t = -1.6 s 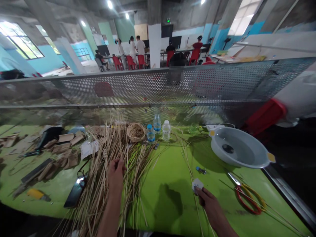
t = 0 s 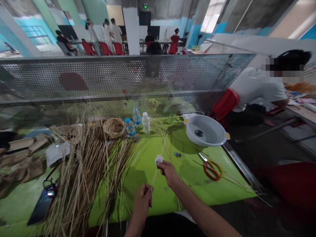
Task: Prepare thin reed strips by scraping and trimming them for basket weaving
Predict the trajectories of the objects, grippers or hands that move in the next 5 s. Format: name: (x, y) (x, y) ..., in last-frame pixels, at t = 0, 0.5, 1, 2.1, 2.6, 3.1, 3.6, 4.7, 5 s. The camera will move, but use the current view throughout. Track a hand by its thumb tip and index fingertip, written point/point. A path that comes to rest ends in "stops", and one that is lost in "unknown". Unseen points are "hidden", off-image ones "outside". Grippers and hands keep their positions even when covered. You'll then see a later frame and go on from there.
small white wipe: (159, 160) (157, 160) (156, 161) (160, 153) (153, 166) (162, 150) (159, 154) (151, 161) (149, 167)
thin reed strip: (155, 176) (153, 176) (152, 178) (154, 172) (151, 176) (152, 174) (152, 176) (154, 189) (154, 188)
left hand: (153, 185)/(151, 192) (152, 185)/(149, 193) (151, 189)/(148, 197) (151, 185)/(150, 192) (153, 180)/(152, 186) (152, 179)/(153, 186) (154, 178)/(153, 183) (148, 154)/(150, 158) (137, 142)/(140, 146)
right hand: (156, 164)/(156, 166) (154, 165)/(155, 167) (154, 164)/(154, 166) (158, 154)/(158, 155) (153, 168)/(152, 171) (160, 152)/(160, 155) (158, 156)/(157, 158) (150, 163)/(149, 165) (148, 168)/(147, 170)

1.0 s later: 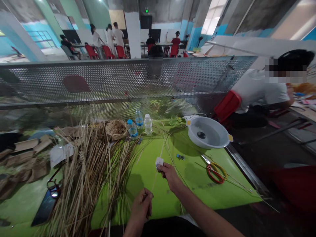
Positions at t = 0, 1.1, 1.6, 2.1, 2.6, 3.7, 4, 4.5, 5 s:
small white wipe: (159, 163) (163, 155) (156, 168) (165, 152) (162, 156) (154, 163) (152, 169) (153, 166) (152, 184)
thin reed strip: (155, 180) (157, 174) (154, 178) (155, 176) (155, 178) (158, 191) (157, 190) (158, 193) (153, 186)
left hand: (154, 191)/(152, 199) (155, 187)/(153, 195) (156, 182)/(155, 188) (156, 181)/(156, 188) (157, 180)/(156, 186) (151, 156)/(153, 160) (140, 144)/(143, 148) (152, 152)/(153, 156) (136, 144)/(137, 147)
right hand: (157, 166)/(157, 168) (161, 156)/(161, 157) (156, 170)/(155, 173) (163, 154)/(162, 157) (161, 158)/(160, 160) (153, 165)/(152, 167) (151, 169)/(150, 172) (151, 168)/(150, 168) (150, 185)/(151, 190)

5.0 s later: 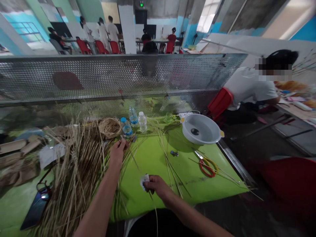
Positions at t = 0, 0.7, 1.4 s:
small white wipe: (145, 182) (146, 184) (162, 196)
thin reed strip: (146, 183) (132, 163) (125, 149)
left hand: (129, 142)/(131, 145) (127, 147)/(129, 150) (131, 156)/(132, 159)
right hand: (143, 183)/(144, 187) (144, 186)/(145, 190) (161, 197)/(163, 203)

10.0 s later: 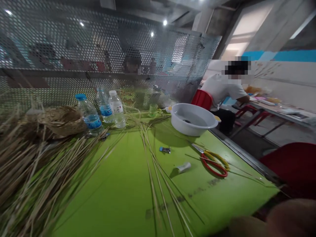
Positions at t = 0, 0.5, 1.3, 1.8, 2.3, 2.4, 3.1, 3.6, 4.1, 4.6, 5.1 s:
red and yellow scissors: (210, 159) (210, 159) (210, 159) (216, 160) (223, 160) (233, 159) (160, 155) (160, 160) (150, 179) (139, 186) (134, 187)
thin reed strip: (151, 179) (151, 179) (134, 164) (126, 157) (134, 147) (134, 144) (136, 131) (133, 145) (109, 135) (109, 139) (112, 142)

